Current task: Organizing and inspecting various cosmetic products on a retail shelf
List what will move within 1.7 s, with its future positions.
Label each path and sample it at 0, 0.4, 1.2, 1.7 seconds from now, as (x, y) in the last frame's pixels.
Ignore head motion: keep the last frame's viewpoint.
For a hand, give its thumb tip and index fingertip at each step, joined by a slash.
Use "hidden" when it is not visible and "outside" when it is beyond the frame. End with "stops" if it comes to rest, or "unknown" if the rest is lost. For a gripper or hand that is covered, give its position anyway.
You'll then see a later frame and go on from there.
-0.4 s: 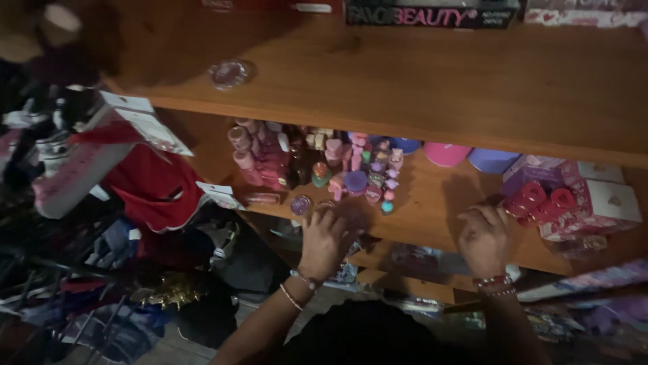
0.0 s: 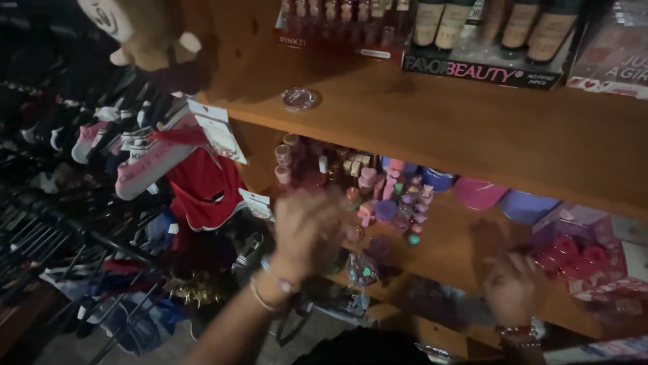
clear round cosmetic compact: (300, 98) (299, 99) (401, 272) (404, 257)
left hand: (343, 211)/(352, 221) (313, 138)/(305, 101) (394, 296)/(387, 295) (408, 276)/(400, 276)

